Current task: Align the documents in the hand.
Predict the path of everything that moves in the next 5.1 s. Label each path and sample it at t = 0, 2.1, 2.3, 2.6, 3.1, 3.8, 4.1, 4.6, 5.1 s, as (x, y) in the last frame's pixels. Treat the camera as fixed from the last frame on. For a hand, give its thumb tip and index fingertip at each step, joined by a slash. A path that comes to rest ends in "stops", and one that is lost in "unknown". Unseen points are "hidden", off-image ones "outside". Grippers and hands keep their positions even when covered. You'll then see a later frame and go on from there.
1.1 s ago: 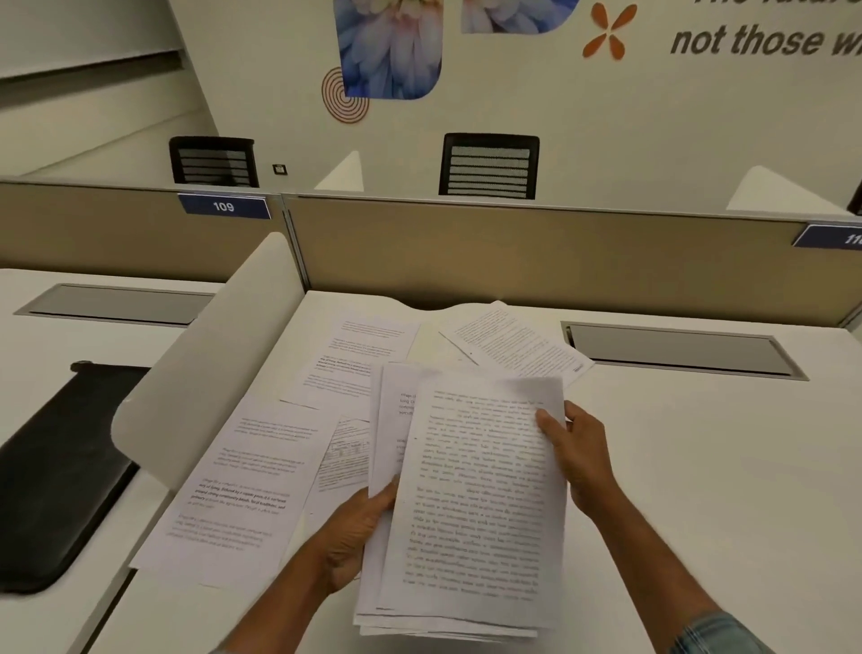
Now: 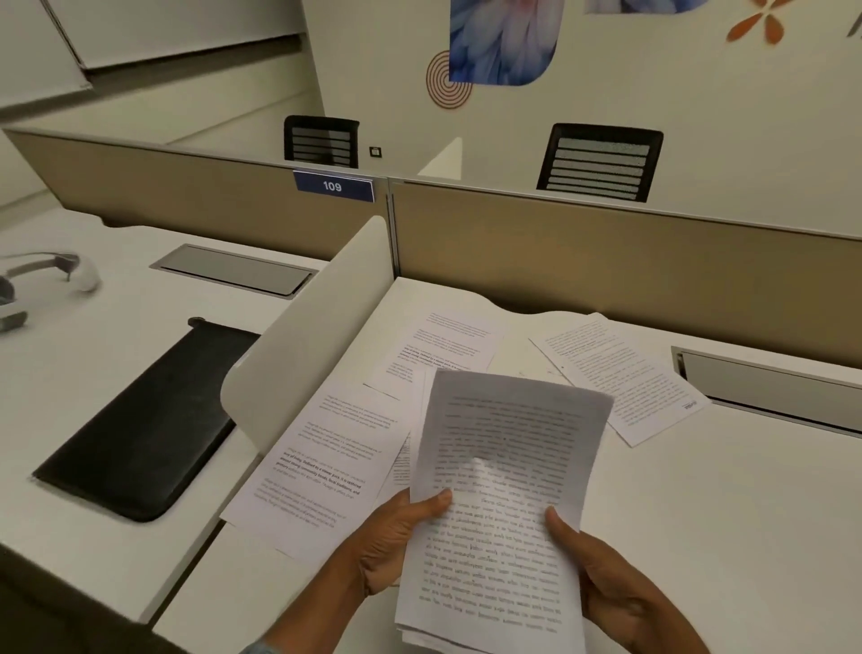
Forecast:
stack of printed papers: (498, 512) hidden hidden hidden (454, 586) (469, 549) (460, 544) (431, 519) (424, 481)
sheet with bold paragraph: (323, 465) (306, 463) (307, 462) (306, 460) (438, 457) (469, 534) (459, 533) (429, 517) (425, 478)
right hand: (540, 516)/(526, 523) (360, 441)/(387, 444) (358, 442)/(384, 444) (353, 448)/(358, 444) (494, 451)/(495, 446) (516, 515)/(511, 509) (542, 512)/(553, 512) (550, 480)/(600, 495) (559, 482)/(591, 491)

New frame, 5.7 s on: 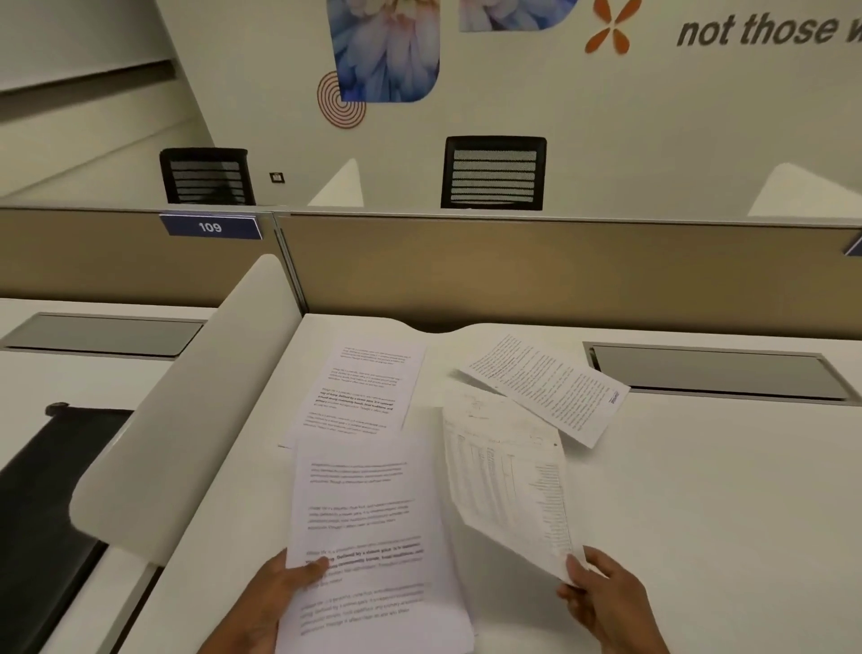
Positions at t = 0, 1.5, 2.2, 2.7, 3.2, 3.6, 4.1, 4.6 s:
stack of printed papers: (373, 546) (420, 512) (422, 481) (422, 481) (436, 482) (439, 518) (424, 554) (342, 567)
sheet with large number table: (509, 479) (420, 511) (418, 479) (418, 480) (431, 477) (394, 525) hidden hidden
dense text sheet with blue logo: (544, 387) (544, 387) (544, 387) (539, 396) (559, 392) (468, 467) (424, 535) (340, 548)
left hand: (330, 568)/(331, 548) (381, 516)/(374, 505) (393, 487)/(384, 477) (392, 488)/(380, 477) (407, 487)/(404, 475) (403, 509)/(399, 493) (391, 549)/(384, 534) (294, 578)/(296, 556)
right hand: (564, 567)/(560, 560) (571, 458)/(584, 431) (590, 406)/(615, 387) (595, 396)/(615, 377) (618, 437)/(618, 425) (546, 522)/(546, 503) (507, 577)/(503, 558) (493, 559)/(503, 541)

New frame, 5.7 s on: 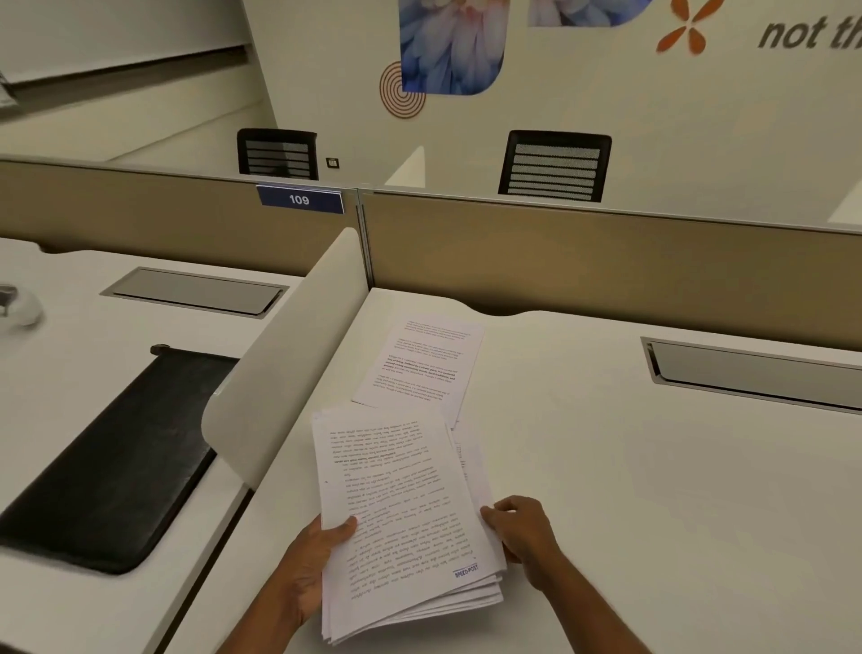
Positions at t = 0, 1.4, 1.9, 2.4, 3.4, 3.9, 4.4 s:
stack of printed papers: (401, 523) (413, 543) (417, 510) (408, 479) (401, 411) stops
sheet with small table: (474, 485) (425, 536) (419, 514) (410, 492) (403, 430) stops
sheet with bold paragraph: (420, 367) (420, 367) (420, 367) (420, 367) (420, 367) (420, 367) (441, 343)
left hand: (361, 527)/(367, 512) (383, 528)/(382, 518) (381, 521)/(381, 500) (391, 493)/(377, 481) (372, 414)/(373, 402) stops
right hand: (484, 510)/(494, 522) (502, 548)/(489, 552) (473, 504)/(488, 498) (453, 475)/(449, 465) (461, 394)/(463, 399) (456, 387)/(459, 396) (441, 371)/(457, 379)

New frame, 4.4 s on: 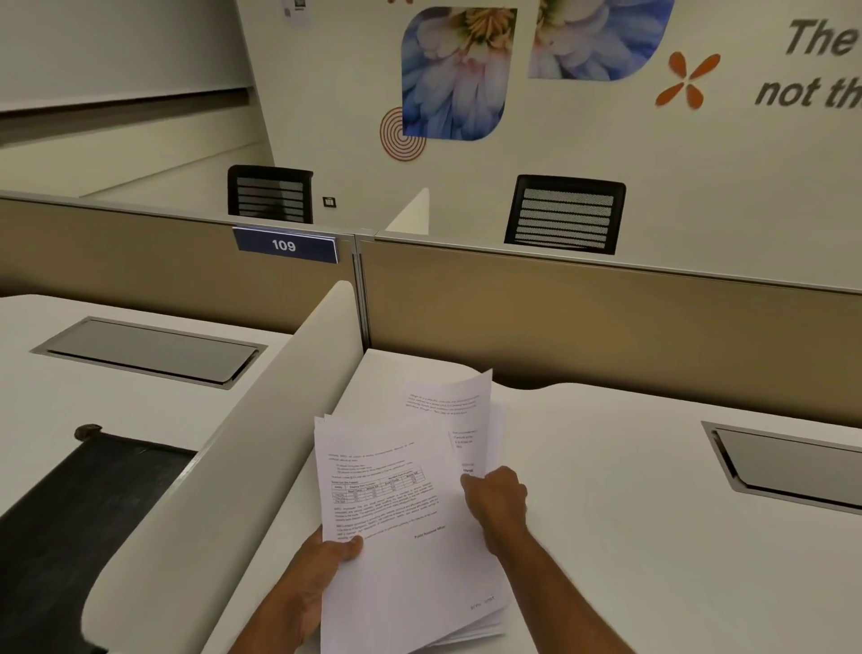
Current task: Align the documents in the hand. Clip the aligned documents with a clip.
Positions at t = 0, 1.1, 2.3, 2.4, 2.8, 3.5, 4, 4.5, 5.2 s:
stack of printed papers: (407, 537) (414, 519) outside outside outside outside outside outside outside
sheet with small table: (407, 537) (414, 519) hidden hidden hidden hidden hidden hidden hidden
sheet with bold paragraph: (458, 434) (592, 501) hidden hidden hidden hidden hidden hidden hidden
left hand: (361, 547)/(363, 524) (388, 558)/(387, 525) outside outside outside outside outside outside outside
right hand: (459, 477)/(478, 483) (649, 528)/(629, 520) outside outside outside outside outside outside outside

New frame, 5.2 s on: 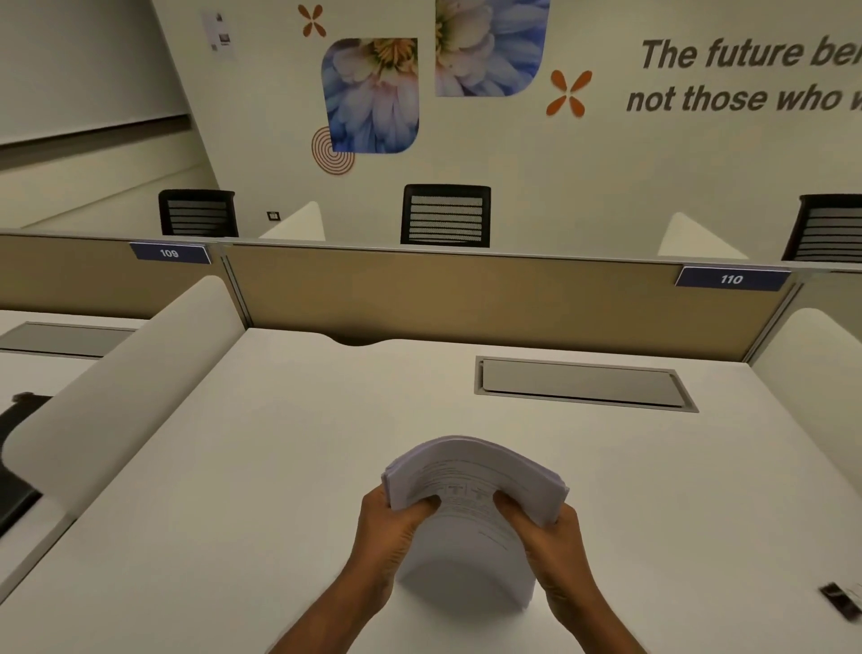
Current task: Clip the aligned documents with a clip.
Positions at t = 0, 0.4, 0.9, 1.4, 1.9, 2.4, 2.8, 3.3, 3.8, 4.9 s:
stack of printed papers: (469, 515) (471, 518) (470, 511) (461, 471) (445, 474) (447, 496) (449, 500) (448, 497) (456, 512) (497, 497)
left hand: (440, 501)/(430, 470) (434, 504)/(431, 481) (428, 484)/(436, 482) (410, 463)/(408, 438) (375, 491)/(374, 468) (385, 508)/(379, 482) (385, 507)/(379, 479) (381, 512)/(380, 485) (382, 528)/(384, 494) (413, 496)/(417, 473)
right hand: (499, 495)/(503, 474) (505, 501)/(509, 486) (501, 527)/(499, 534) (512, 514)/(516, 488) (507, 495)/(509, 480) (507, 512)/(510, 498) (505, 513)/(514, 497) (503, 520)/(511, 501) (513, 521)/(519, 501) (537, 525)/(546, 513)

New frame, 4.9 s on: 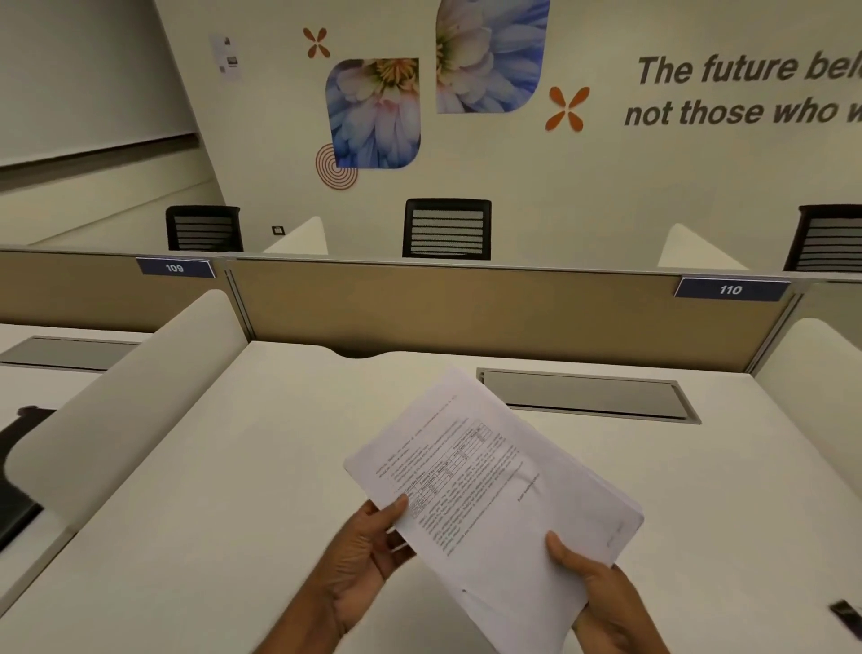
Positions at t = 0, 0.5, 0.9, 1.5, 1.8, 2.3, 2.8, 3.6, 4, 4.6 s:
stack of printed papers: (496, 510) (495, 512) (493, 499) (502, 466) (526, 484) (534, 512) (486, 522) (501, 522) (527, 500) (574, 521)
left hand: (411, 508)/(416, 485) (449, 505)/(446, 477) (439, 465)/(441, 436) (452, 435)/(457, 410) (476, 434)/(478, 417) (473, 435)/(483, 433) (449, 497)/(453, 474) (479, 495)/(477, 479) (488, 430)/(499, 435) (578, 444)/(569, 451)
right hand: (534, 538)/(545, 526) (547, 576)/(556, 543) (560, 487)/(534, 483) (552, 463)/(531, 455) (573, 486)/(555, 473) (568, 530)/(554, 505) (516, 543)/(521, 524) (525, 544)/(525, 542) (550, 524)/(548, 517) (609, 544)/(612, 525)

